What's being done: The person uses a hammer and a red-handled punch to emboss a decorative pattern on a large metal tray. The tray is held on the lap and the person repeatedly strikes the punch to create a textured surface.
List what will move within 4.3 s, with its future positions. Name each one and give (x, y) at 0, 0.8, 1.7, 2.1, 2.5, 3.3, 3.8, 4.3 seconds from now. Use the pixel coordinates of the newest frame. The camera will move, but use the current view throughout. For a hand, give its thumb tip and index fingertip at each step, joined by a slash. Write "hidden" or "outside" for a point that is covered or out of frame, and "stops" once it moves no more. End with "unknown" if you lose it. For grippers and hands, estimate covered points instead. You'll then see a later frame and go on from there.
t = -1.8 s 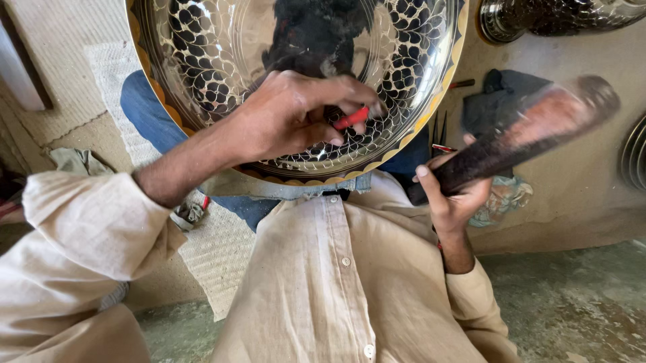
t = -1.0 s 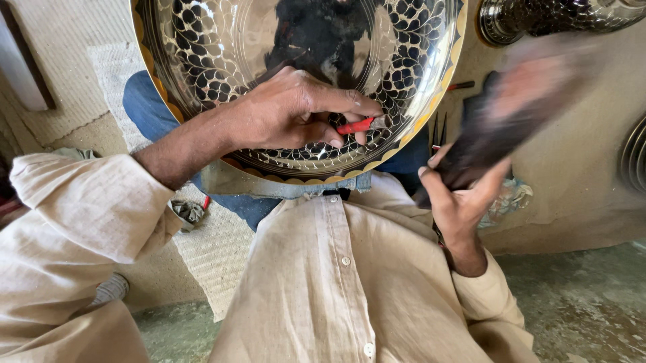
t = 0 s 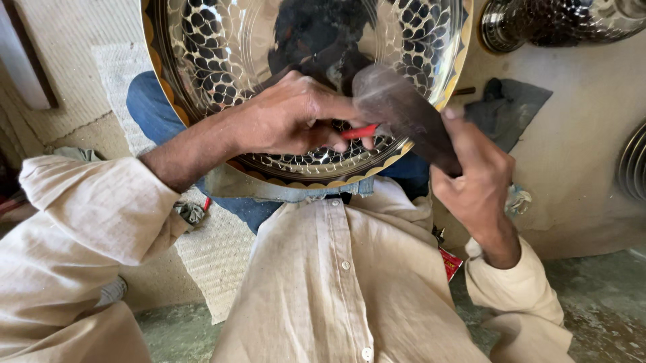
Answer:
red-handled metal punch: (359, 132) (363, 129) (340, 100) (343, 116) (346, 119) stops
dark wooden mallet stick: (409, 117) (524, 99) (480, 98) (560, 116) (560, 139) (521, 65) (398, 97) (394, 101)
left hand: (346, 150)/(381, 115) (347, 147)/(384, 110) (339, 128)/(347, 77) (341, 141)/(353, 91) (344, 142)/(359, 94) (342, 140)/(360, 93) (342, 144)/(362, 97) (343, 145)/(361, 107)
right hand: (444, 159)/(451, 114) (440, 154)/(502, 103) (410, 150)/(442, 122) (460, 155)/(522, 112) (483, 145)/(606, 96) (450, 128)/(509, 62) (444, 148)/(444, 96) (449, 134)/(508, 71)

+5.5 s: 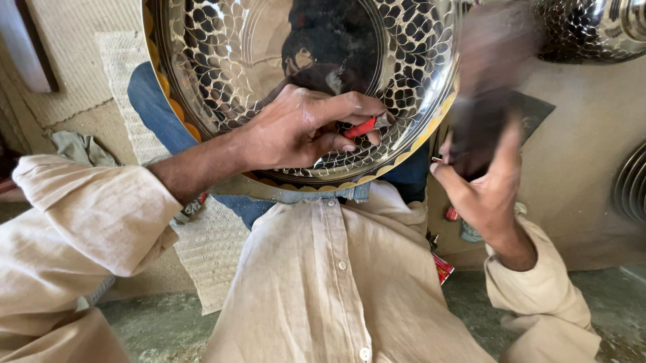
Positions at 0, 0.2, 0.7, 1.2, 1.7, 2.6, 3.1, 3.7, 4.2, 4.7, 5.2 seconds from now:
red-handled metal punch: (361, 127) (362, 128) (362, 128) (359, 133) (361, 135) (357, 133) (343, 104) (348, 111) stops
dark wooden mallet stick: (487, 96) (480, 105) (520, 88) (415, 124) (467, 117) (422, 131) (441, 109) (549, 88) (455, 83) (498, 74) (409, 87)
left hand: (355, 149)/(379, 108) (354, 148)/(381, 108) (354, 150)/(383, 109) (348, 150)/(381, 114) (353, 153)/(384, 118) (349, 148)/(374, 131) (340, 127)/(347, 78) (345, 130)/(362, 83) (346, 133)/(360, 85) (348, 129)/(364, 84) (345, 135)/(366, 90)
right hand: (444, 157)/(495, 101) (445, 156)/(498, 99) (441, 157)/(507, 96) (452, 153)/(482, 109) (457, 157)/(488, 110) (459, 167)/(470, 121) (459, 145)/(485, 106) (471, 146)/(550, 88) (458, 128)/(495, 63) (460, 130)/(502, 70) (460, 127)/(475, 65)

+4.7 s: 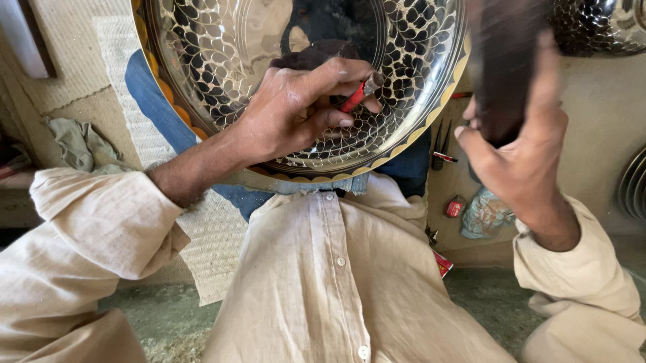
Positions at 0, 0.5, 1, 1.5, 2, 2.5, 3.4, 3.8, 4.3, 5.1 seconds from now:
dark wooden mallet stick: (507, 61) (413, 75) (419, 68) (486, 57) (492, 56) (410, 78) (413, 72) (466, 59) (413, 70) (503, 51)
right hand: (465, 120)/(512, 55) (464, 117)/(483, 50) (465, 110)/(471, 53) (467, 111)/(509, 39) (452, 121)/(490, 35) (459, 112)/(479, 58) (464, 108)/(491, 41) (455, 113)/(510, 34) (466, 115)/(466, 49) (455, 120)/(481, 42)

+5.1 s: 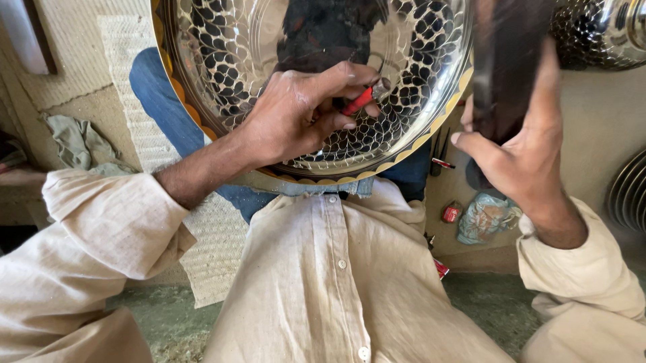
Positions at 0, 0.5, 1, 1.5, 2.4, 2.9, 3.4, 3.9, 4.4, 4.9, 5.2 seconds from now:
red-handled metal punch: (359, 102) (356, 103) (355, 106) (354, 104) (352, 107) (352, 108) (351, 104) (349, 104) (345, 99) (359, 105) (361, 106)
dark wooden mallet stick: (507, 63) (500, 62) (416, 86) (416, 77) (417, 90) (465, 78) (484, 70) (413, 86) (419, 89) (570, 117) (505, 71)
left hand: (352, 120)/(372, 75) (353, 122)/(370, 84) (344, 125)/(367, 82) (346, 123)/(363, 86) (346, 126)/(366, 86) (347, 127)/(366, 81) (343, 123)/(363, 82) (343, 125)/(366, 79) (350, 109)/(369, 83) (351, 121)/(375, 85) (351, 123)/(379, 85)
right hand: (458, 127)/(486, 53) (455, 128)/(508, 50) (463, 124)/(463, 67) (462, 119)/(485, 63) (459, 136)/(466, 73) (453, 132)/(477, 69) (453, 134)/(505, 63) (458, 131)/(462, 67) (456, 140)/(464, 79) (480, 126)/(583, 82) (458, 132)/(497, 78)

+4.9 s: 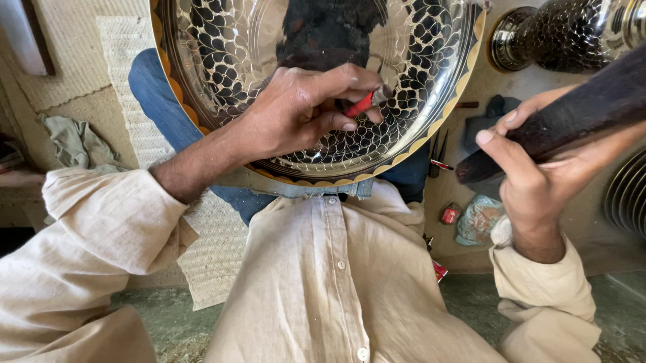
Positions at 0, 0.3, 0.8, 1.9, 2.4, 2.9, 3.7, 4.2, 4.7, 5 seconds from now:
red-handled metal punch: (361, 104) (363, 105) (361, 90) (357, 134) (354, 129) (360, 132) (364, 131) stops
dark wooden mallet stick: (570, 119) (507, 72) (543, 91) (578, 176) (429, 116) (447, 123) (500, 89) (575, 96) (487, 87) (527, 77)
left hand: (353, 120)/(379, 84) (353, 122)/(382, 84) (357, 110)/(372, 66) (345, 155)/(371, 112) (353, 150)/(375, 105) (355, 154)/(377, 106) (351, 153)/(375, 111) (356, 152)/(381, 107) stops
right hand: (480, 127)/(584, 84) (459, 132)/(499, 79) (448, 141)/(534, 97) (507, 178)/(636, 160) (455, 172)/(469, 111) (460, 175)/(492, 121) (461, 167)/(510, 91) (483, 155)/(591, 104) (455, 158)/(517, 77) (459, 150)/(484, 102)

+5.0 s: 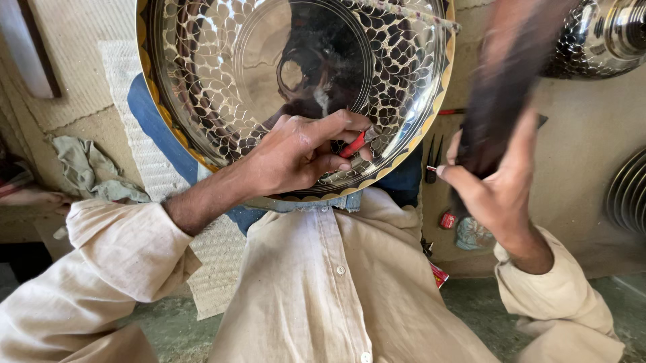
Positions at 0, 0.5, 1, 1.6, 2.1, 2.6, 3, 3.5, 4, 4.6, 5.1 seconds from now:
red-handled metal punch: (354, 145) (353, 148) (351, 149) (351, 153) (344, 138) (345, 144) (343, 139) stops
dark wooden mallet stick: (503, 89) (411, 115) (412, 115) (408, 135) (430, 135) (529, 132) (424, 112) (502, 85) (478, 84) (402, 111) (402, 106)
left hand: (345, 164)/(369, 124) (344, 164)/(366, 124) (343, 165)/(369, 127) (343, 169)/(372, 130) (348, 147)/(367, 117) (345, 162)/(360, 120) (343, 157)/(355, 119) (344, 153)/(357, 112) (343, 156)/(360, 115) (344, 155)/(366, 113) (345, 154)/(359, 114)
right hand: (445, 159)/(464, 113) (439, 165)/(455, 100) (442, 162)/(466, 97) (446, 168)/(469, 113) (434, 174)/(463, 126) (444, 162)/(528, 132) (439, 168)/(462, 117) (454, 151)/(527, 104) (444, 155)/(461, 96) (446, 146)/(457, 99) (438, 151)/(457, 93)

